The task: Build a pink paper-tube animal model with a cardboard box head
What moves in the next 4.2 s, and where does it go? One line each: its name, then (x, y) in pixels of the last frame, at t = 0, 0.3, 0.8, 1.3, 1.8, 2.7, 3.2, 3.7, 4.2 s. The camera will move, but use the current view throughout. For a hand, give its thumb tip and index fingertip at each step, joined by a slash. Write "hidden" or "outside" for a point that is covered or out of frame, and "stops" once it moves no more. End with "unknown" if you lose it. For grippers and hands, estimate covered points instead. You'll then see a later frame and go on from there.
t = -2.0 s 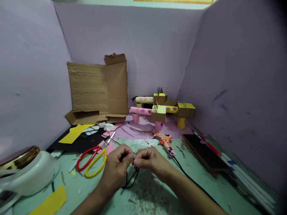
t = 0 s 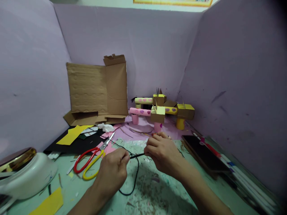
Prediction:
black yarn bundle: (136, 156) (137, 160) (134, 163) (137, 160) (134, 163) (137, 167) (134, 169) (132, 166) (130, 155)
left hand: (128, 155)/(127, 164) (127, 157)/(128, 164) (129, 158)/(128, 168) (132, 154)/(134, 158) (135, 158)/(130, 163) (135, 164)/(135, 155) (134, 159)/(130, 166) (127, 152)/(126, 161) (123, 146)/(120, 152)
right hand: (147, 151)/(147, 156) (147, 160)/(147, 161) (132, 164)/(127, 163) (136, 156)/(136, 159) (133, 159)/(133, 160) (135, 162)/(137, 163) (133, 164)/(133, 171) (131, 162)/(132, 171) (133, 159)/(134, 163)

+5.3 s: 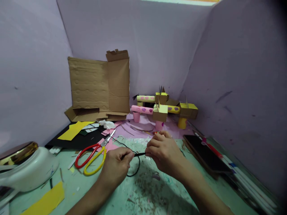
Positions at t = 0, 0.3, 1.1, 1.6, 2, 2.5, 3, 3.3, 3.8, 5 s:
black yarn bundle: (139, 155) (139, 156) (135, 158) (142, 170) (146, 177) (144, 173) (138, 161) (138, 161) (138, 165) (135, 157)
left hand: (133, 152)/(132, 163) (132, 153)/(132, 162) (129, 152)/(128, 159) (134, 165)/(132, 174) (135, 168)/(133, 178) (138, 171)/(141, 178) (132, 158)/(138, 160) (136, 159)/(139, 160) (134, 157)/(135, 165) (131, 154)/(132, 160)
right hand: (146, 150)/(146, 155) (147, 151)/(147, 156) (150, 153)/(145, 152) (138, 164)/(136, 174) (141, 171)/(139, 181) (138, 169)/(143, 179) (138, 161)/(138, 167) (139, 161)/(140, 166) (137, 162)/(137, 168) (133, 159)/(132, 156)

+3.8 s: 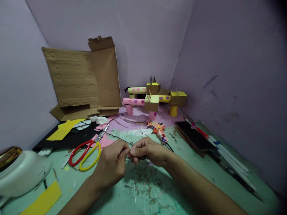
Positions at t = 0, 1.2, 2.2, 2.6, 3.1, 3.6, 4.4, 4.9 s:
black yarn bundle: (130, 155) (128, 148) (131, 148) (127, 151) (128, 150) (129, 157) (126, 154) (124, 144)
left hand: (127, 149)/(129, 156) (123, 146)/(125, 152) (128, 146)/(127, 149) (128, 145)/(124, 151) (129, 145)/(123, 147) (129, 150)/(130, 145) (123, 145)/(126, 151) (117, 136)/(117, 143)
right hand: (129, 153)/(130, 158) (126, 151)/(124, 147) (132, 141)/(131, 144) (127, 145)/(126, 147) (127, 146)/(129, 146) (128, 151)/(131, 153) (126, 150)/(118, 152) (127, 146)/(129, 153)

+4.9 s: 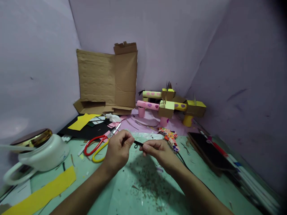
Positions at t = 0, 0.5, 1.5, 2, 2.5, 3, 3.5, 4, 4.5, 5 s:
black yarn bundle: (138, 144) (143, 143) (145, 149) (145, 149) (138, 140) (141, 141) (143, 141) (143, 142) (144, 150) (145, 150)
left hand: (133, 136)/(132, 142) (139, 135)/(137, 145) (138, 146)/(136, 153) (136, 147)/(134, 152) (131, 137)/(128, 146) (133, 140)/(131, 147) (134, 140)/(133, 148) (135, 142)/(133, 150) (137, 147)/(134, 155) (139, 147)/(136, 156)
right hand: (142, 146)/(142, 153) (149, 143)/(149, 148) (155, 145)/(150, 152) (153, 147)/(152, 153) (158, 133)/(153, 135) (146, 150)/(145, 137) (148, 148)/(148, 132) (150, 146)/(150, 128) (141, 155)/(142, 142) (138, 153)/(137, 150)

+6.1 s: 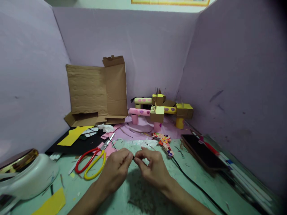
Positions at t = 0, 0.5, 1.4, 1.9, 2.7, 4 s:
black yarn bundle: (134, 158) (143, 163) (137, 162) (134, 166) (133, 169) (134, 158)
left hand: (132, 153)/(131, 164) (130, 156)/(135, 154) (132, 163)/(134, 169) (136, 158)/(133, 160) (135, 163)/(131, 166) (132, 159)/(132, 169)
right hand: (136, 159)/(134, 163) (135, 155)/(138, 158) (137, 159)/(137, 164) (132, 166)/(135, 171) (133, 170)/(137, 175) (135, 159)/(133, 163)

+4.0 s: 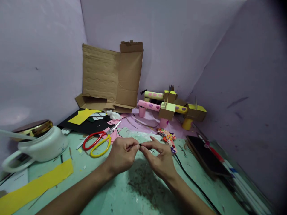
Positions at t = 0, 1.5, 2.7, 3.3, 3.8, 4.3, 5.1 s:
black yarn bundle: (140, 145) (162, 140) (152, 137) (162, 142) (160, 140) (156, 142) (162, 134)
scissors with red and yellow handles: (102, 140) (106, 175) (142, 163) (98, 138) (95, 151) (88, 140) (110, 112)
left hand: (138, 146)/(137, 154) (111, 188)/(115, 179) (157, 165)/(154, 166) (102, 139)/(101, 134) (92, 149)/(95, 155) (92, 139)/(91, 139) (157, 123)/(155, 126)
right hand: (141, 147)/(139, 149) (159, 130)/(158, 133) (152, 137)/(150, 141) (159, 131)/(158, 134) (157, 131)/(156, 135) (153, 133)/(152, 138) (162, 126)/(158, 133)

